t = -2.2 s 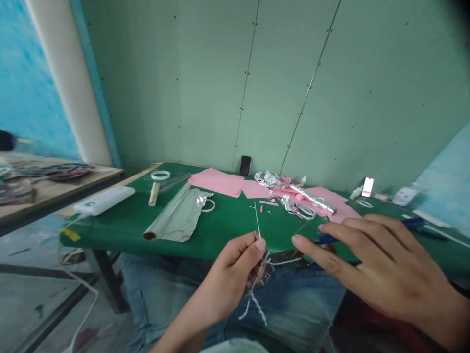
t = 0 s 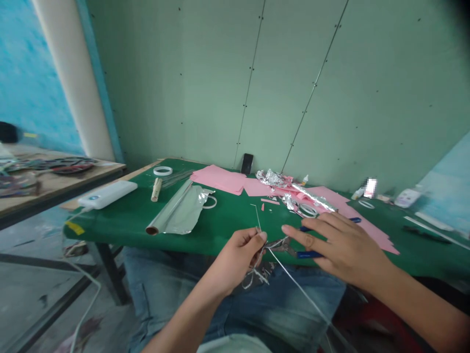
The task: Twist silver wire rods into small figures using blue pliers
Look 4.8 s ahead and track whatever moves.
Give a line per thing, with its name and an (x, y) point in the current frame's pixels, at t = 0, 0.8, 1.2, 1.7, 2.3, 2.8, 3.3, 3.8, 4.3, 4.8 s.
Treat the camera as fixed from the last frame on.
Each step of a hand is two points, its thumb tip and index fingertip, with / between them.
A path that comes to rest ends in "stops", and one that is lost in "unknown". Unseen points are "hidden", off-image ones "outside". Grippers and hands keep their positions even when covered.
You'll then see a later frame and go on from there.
blue-handled pliers: (303, 244) (299, 241) (302, 245) (292, 246) (294, 248) (297, 251) (285, 253) (292, 246) (296, 247) (287, 250)
twisted silver wire figure: (263, 249) (262, 245) (267, 256) (259, 242) (258, 242) (266, 252) (258, 239) (259, 243) (265, 249) (257, 240)
left hand: (268, 229)/(256, 253) (267, 226)/(255, 248) (274, 240)/(260, 261) (259, 223)/(253, 242) (260, 223)/(252, 242) (272, 236)/(261, 251) (256, 222)/(249, 241) (264, 226)/(253, 246) (271, 235)/(260, 254) (255, 222)/(249, 243)
right hand: (317, 242)/(284, 229) (309, 236)/(282, 225) (313, 236)/(282, 234) (300, 249)/(275, 228) (296, 251)/(275, 227) (299, 249)/(275, 233) (281, 258)/(266, 232) (291, 244)/(272, 227) (301, 246)/(275, 234) (289, 257)/(272, 232)

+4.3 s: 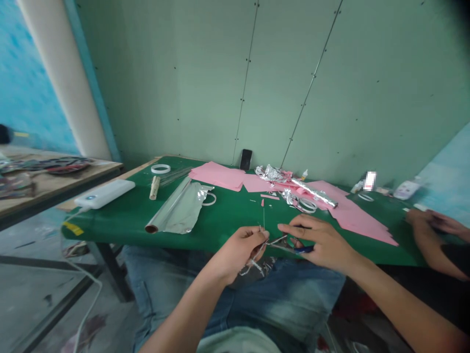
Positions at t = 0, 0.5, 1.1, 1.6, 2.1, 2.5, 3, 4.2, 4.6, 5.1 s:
blue-handled pliers: (295, 241) (287, 244) (291, 243) (290, 244) (295, 229) (297, 230) (298, 236) (303, 258) (305, 246) (309, 242)
twisted silver wire figure: (264, 244) (256, 235) (256, 234) (254, 233) (252, 234) (253, 235) (258, 240) (270, 252) (261, 242) (260, 242)
left hand: (270, 229)/(259, 249) (254, 218)/(249, 238) (253, 216)/(247, 236) (251, 218)/(244, 235) (253, 220)/(246, 234) (253, 222)/(243, 237) (258, 224)/(247, 242) (266, 242)/(261, 254) (259, 227)/(246, 243) (261, 224)/(248, 244)
right hand: (301, 240)/(275, 228) (289, 251)/(271, 227) (295, 248)/(278, 225) (306, 246)/(283, 223) (306, 228)/(279, 215) (311, 227)/(283, 215) (312, 234)/(282, 224) (309, 266)/(278, 259) (316, 249)/(288, 226) (324, 237)/(294, 225)

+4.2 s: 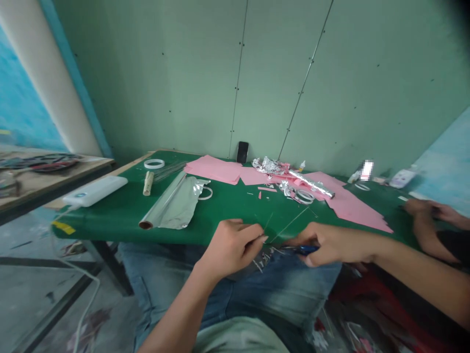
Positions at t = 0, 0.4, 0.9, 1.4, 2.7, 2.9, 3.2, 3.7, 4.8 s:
blue-handled pliers: (300, 249) (301, 238) (305, 233) (298, 234) (303, 228) (306, 224) (303, 231) (295, 231) (295, 232)
twisted silver wire figure: (266, 245) (256, 235) (255, 235) (254, 236) (251, 232) (250, 231) (250, 231) (252, 233) (253, 234)
left hand: (261, 235)/(256, 247) (253, 220)/(241, 237) (255, 216)/(243, 237) (254, 217)/(243, 239) (249, 214)/(238, 237) (247, 213)/(238, 236) (248, 213)/(239, 236) (252, 214)/(242, 237) (253, 216)/(243, 238)
right hand: (305, 257)/(274, 251) (312, 240)/(284, 218) (320, 227)/(290, 217) (312, 229)/(284, 217) (320, 224)/(290, 211) (319, 219)/(294, 205) (319, 225)/(293, 213) (312, 229)/(284, 216) (307, 228)/(281, 217)

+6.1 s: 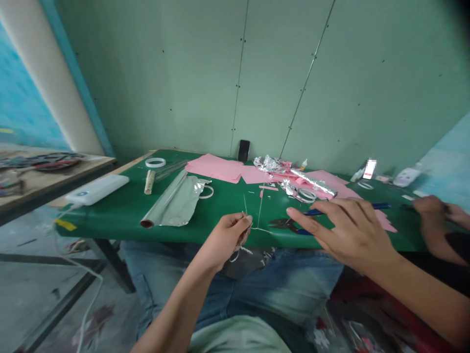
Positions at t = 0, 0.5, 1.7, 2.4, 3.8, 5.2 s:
blue-handled pliers: (301, 224) (295, 229) (295, 230) (297, 223) (283, 223) (284, 226)
twisted silver wire figure: (250, 230) (254, 236) (251, 232) (242, 222) (245, 224) (247, 226)
left hand: (252, 213)/(241, 234) (257, 219)/(247, 242) (253, 215)/(244, 235) (240, 207)/(234, 227) (244, 209)/(238, 227) (247, 212)/(241, 231)
right hand: (316, 215)/(288, 208) (310, 218)/(278, 222) (309, 228)/(281, 215) (306, 225)/(283, 207) (300, 220)/(271, 207) (302, 222)/(272, 210)

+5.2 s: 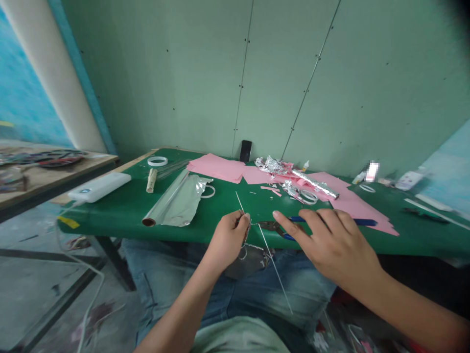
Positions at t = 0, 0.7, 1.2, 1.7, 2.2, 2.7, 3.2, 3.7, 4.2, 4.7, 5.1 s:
blue-handled pliers: (287, 227) (290, 232) (295, 239) (297, 224) (293, 229) (294, 231) (299, 244) (293, 229) (288, 227) (295, 241) (304, 224)
twisted silver wire figure: (250, 227) (252, 228) (253, 230) (250, 227) (252, 231) (252, 230) (257, 235) (245, 223) (248, 225) (253, 232) (245, 225)
right hand: (305, 225)/(276, 211) (302, 239)/(278, 215) (297, 254)/(275, 233) (307, 221)/(285, 210) (305, 226)/(279, 215) (304, 232)/(279, 214) (300, 259)/(272, 237) (311, 226)/(282, 212) (302, 227)/(276, 211) (295, 251)/(271, 231) (312, 226)/(293, 206)

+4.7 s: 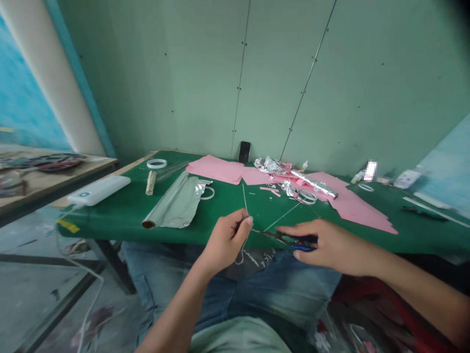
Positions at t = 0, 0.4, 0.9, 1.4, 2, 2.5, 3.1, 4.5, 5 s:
blue-handled pliers: (294, 241) (303, 224) (294, 230) (294, 229) (294, 232) (295, 231) (290, 226) (289, 221) (275, 205)
twisted silver wire figure: (252, 232) (245, 226) (251, 232) (251, 230) (249, 230) (246, 225) (247, 224) (237, 216) (236, 215)
left hand: (251, 217)/(242, 236) (242, 209)/(235, 230) (253, 214)/(243, 234) (251, 213)/(242, 234) (248, 213)/(242, 235) (243, 209)/(238, 229) (246, 209)/(238, 228) (236, 204)/(228, 222) (234, 203)/(226, 220)
right hand: (294, 251)/(270, 231) (311, 226)/(291, 206) (304, 227)/(282, 215) (304, 226)/(281, 212) (307, 235)/(281, 213) (302, 234)/(280, 210) (305, 224)/(278, 210) (293, 227)/(278, 206) (267, 203)/(268, 196)

